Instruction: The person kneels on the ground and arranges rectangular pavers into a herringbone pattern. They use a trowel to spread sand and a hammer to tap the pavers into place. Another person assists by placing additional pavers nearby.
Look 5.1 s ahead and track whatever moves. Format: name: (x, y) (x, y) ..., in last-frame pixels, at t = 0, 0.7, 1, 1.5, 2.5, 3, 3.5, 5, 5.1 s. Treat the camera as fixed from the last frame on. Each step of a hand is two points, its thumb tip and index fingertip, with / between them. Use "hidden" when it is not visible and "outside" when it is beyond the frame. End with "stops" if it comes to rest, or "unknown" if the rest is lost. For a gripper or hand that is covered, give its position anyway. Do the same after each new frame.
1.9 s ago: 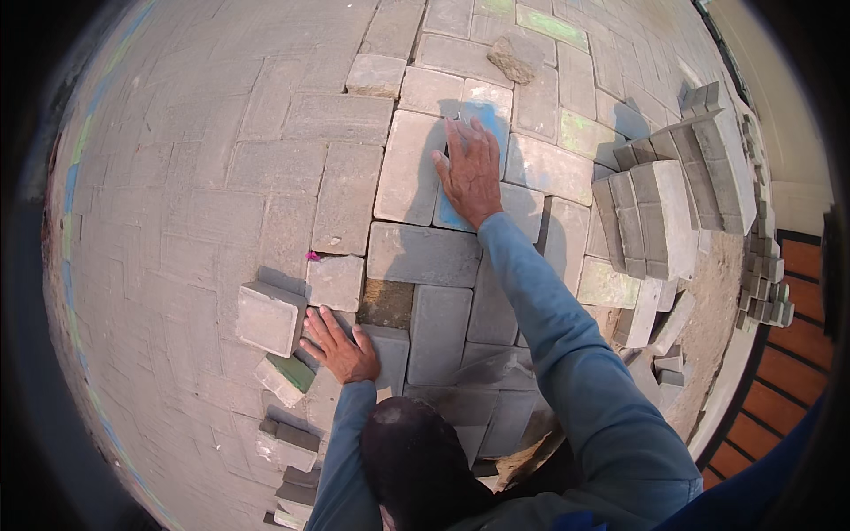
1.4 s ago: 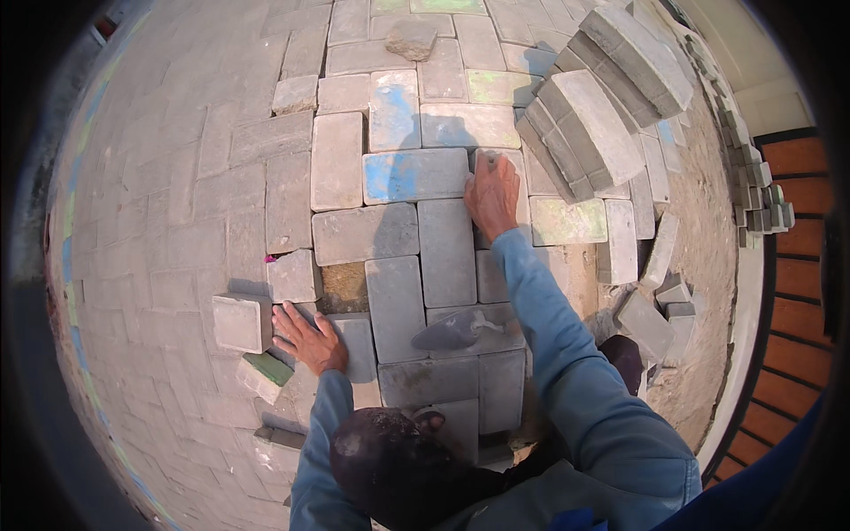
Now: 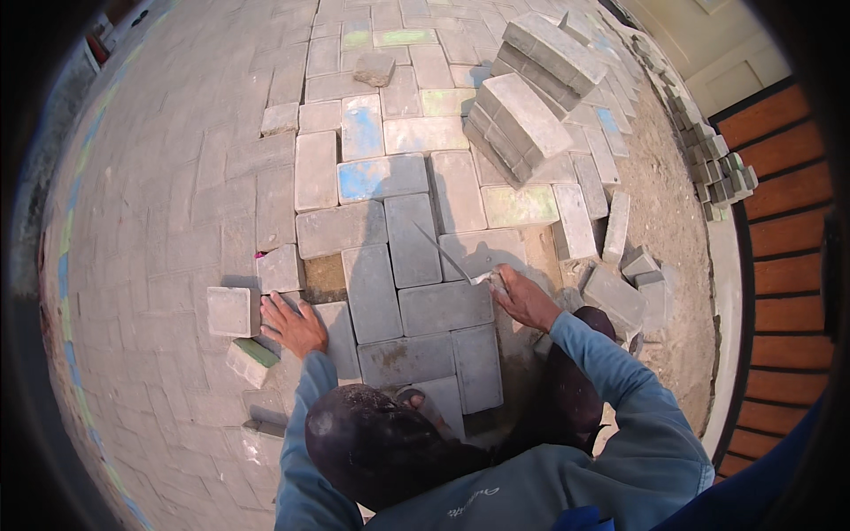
steel trowel with wooden handle: (471, 276) (530, 232) (531, 251) (520, 227) (454, 340) stops
right hand: (495, 289)/(498, 272) (543, 235)/(550, 245) (530, 264)/(539, 268) (521, 247)/(523, 237) (452, 199)/(481, 184) (446, 210)/(486, 181) (448, 208)/(490, 176) (437, 166)/(444, 144) (440, 166)/(454, 143)

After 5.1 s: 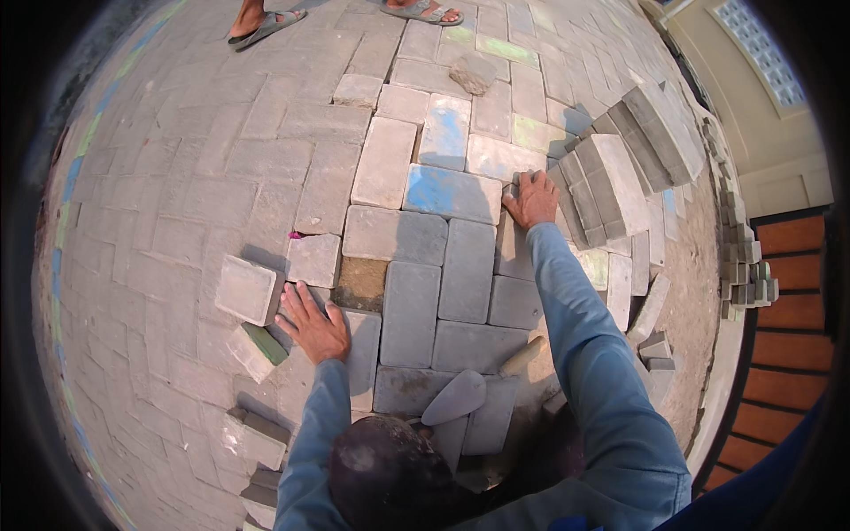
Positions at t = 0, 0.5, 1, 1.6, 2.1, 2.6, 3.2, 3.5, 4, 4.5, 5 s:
steel trowel with wooden handle: (475, 382) (475, 382) (475, 382) (475, 382) (475, 382) (475, 382) (475, 382) (475, 382) (588, 346) (658, 394) (668, 400)
right hand: (507, 197)/(526, 178) (509, 182)/(544, 192) (529, 188)/(546, 191) (498, 252)/(537, 223) (501, 250)/(535, 218) (490, 253)/(516, 224) (622, 440)/(632, 433) (598, 373)/(602, 355) (586, 352)/(593, 344) (648, 383)/(647, 387) (650, 387)/(653, 393)

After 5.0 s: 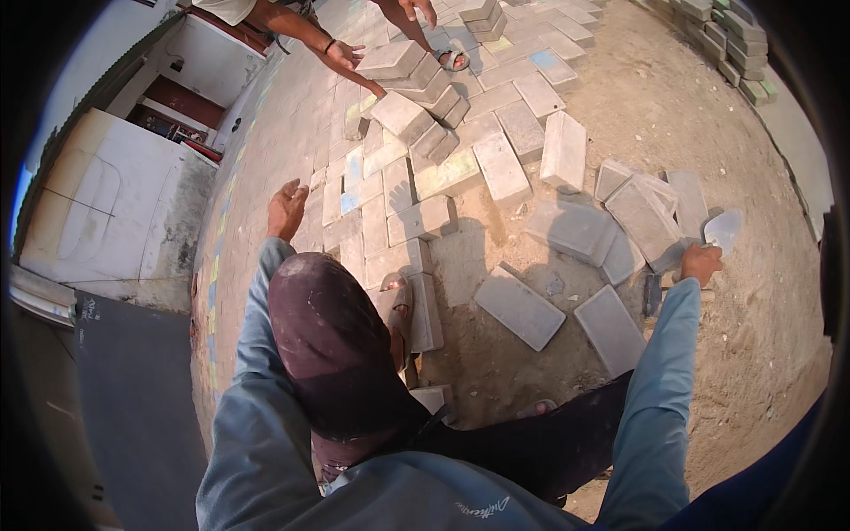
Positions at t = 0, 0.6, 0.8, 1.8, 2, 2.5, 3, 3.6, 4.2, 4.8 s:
steel trowel with wooden handle: (716, 242) (699, 287) (692, 304) stops
plain gray paver: (402, 117) (402, 117) (402, 117) (467, 117) (581, 103) (615, 99) stops
plain gray paver: hidden hidden hidden (398, 126) (398, 126) (394, 124) (432, 143) (559, 92) stops
plain gray paver: hidden hidden hidden hidden hidden hidden (410, 138) (410, 138) (455, 134) (630, 128)
left hand: (299, 192)/(292, 187) (368, 250)/(361, 243) (391, 220)/(381, 210) (387, 230)/(379, 217) stops
right hand: (690, 244)/(706, 251) (715, 210)/(727, 202) (546, 152)/(555, 135) (469, 136)/(492, 99) (578, 118)/(596, 83) (408, 149)/(417, 116) (452, 163)/(470, 122) (448, 132)/(460, 109) (469, 148)/(477, 108) (561, 117)/(562, 107)

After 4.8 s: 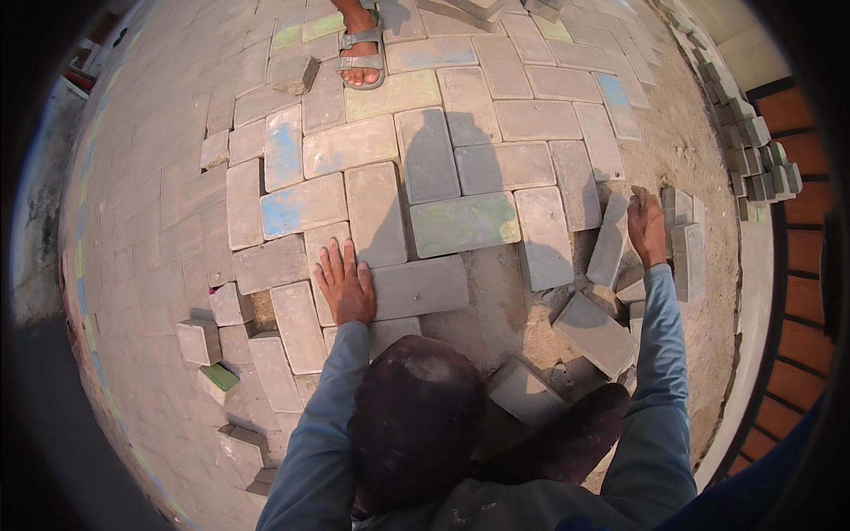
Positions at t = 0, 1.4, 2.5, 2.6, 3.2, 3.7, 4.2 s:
left hand: (367, 264)/(352, 239) (458, 256)/(451, 198) (443, 254)/(437, 206) (442, 255)/(435, 205) (435, 237)/(420, 196) (451, 226)/(441, 192) (430, 221)/(419, 189)
right hand: (642, 208)/(644, 193) (510, 229)/(491, 230) (493, 225)/(481, 228) (491, 225)/(479, 229) (486, 238)/(493, 250) (508, 240)/(528, 218) (524, 258)/(563, 223)

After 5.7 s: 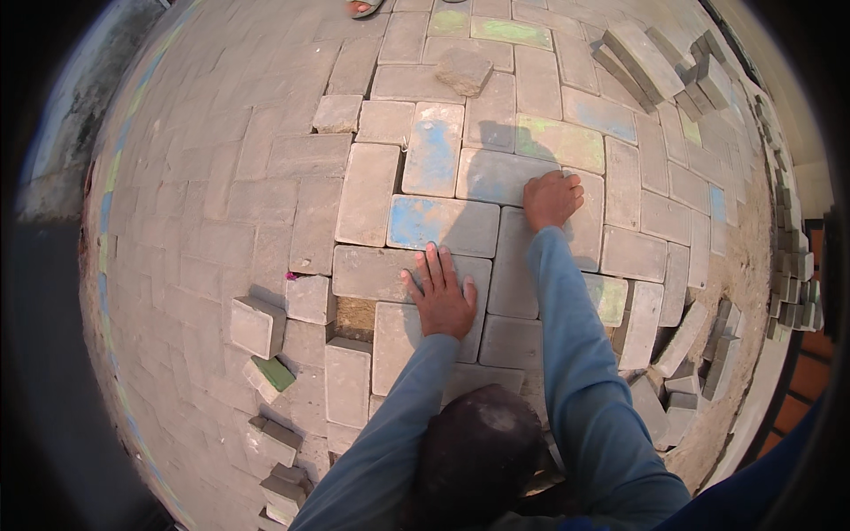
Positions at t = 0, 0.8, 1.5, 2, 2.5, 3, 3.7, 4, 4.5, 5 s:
left hand: (468, 281)/(442, 250) (471, 275)/(444, 244) (470, 274)/(444, 246) (386, 154)/(368, 140) (376, 129)/(357, 135) (363, 137)/(354, 130) (390, 168)/(352, 157) (396, 174)/(349, 153) (395, 176)/(355, 161) (395, 176)/(355, 161)
right hand: (543, 179)/(555, 184) (576, 262)/(595, 241) stops

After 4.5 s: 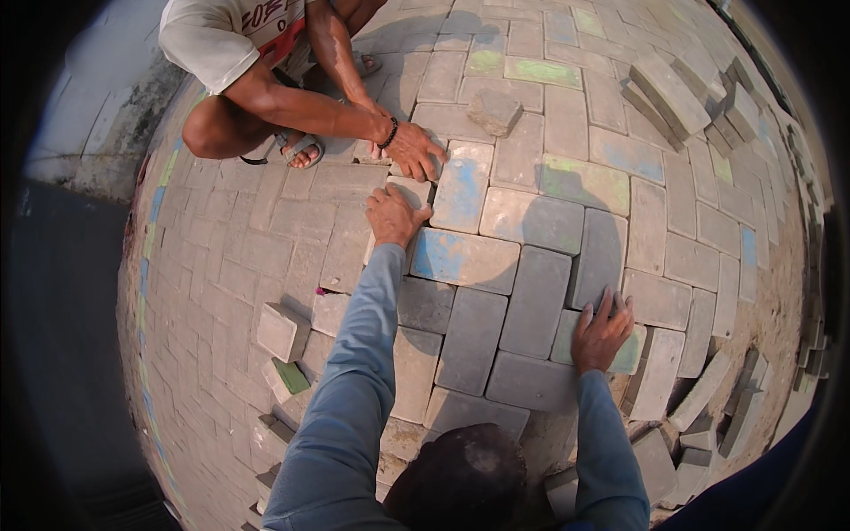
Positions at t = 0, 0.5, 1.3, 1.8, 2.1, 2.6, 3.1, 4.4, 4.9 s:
left hand: (426, 211)/(390, 193) (426, 211)/(390, 194) (489, 182)/(448, 150) (482, 184)/(465, 139) (482, 180)/(455, 139) (474, 191)/(451, 145) (475, 191)/(453, 156) (577, 245)/(578, 205) (565, 236)/(564, 197)

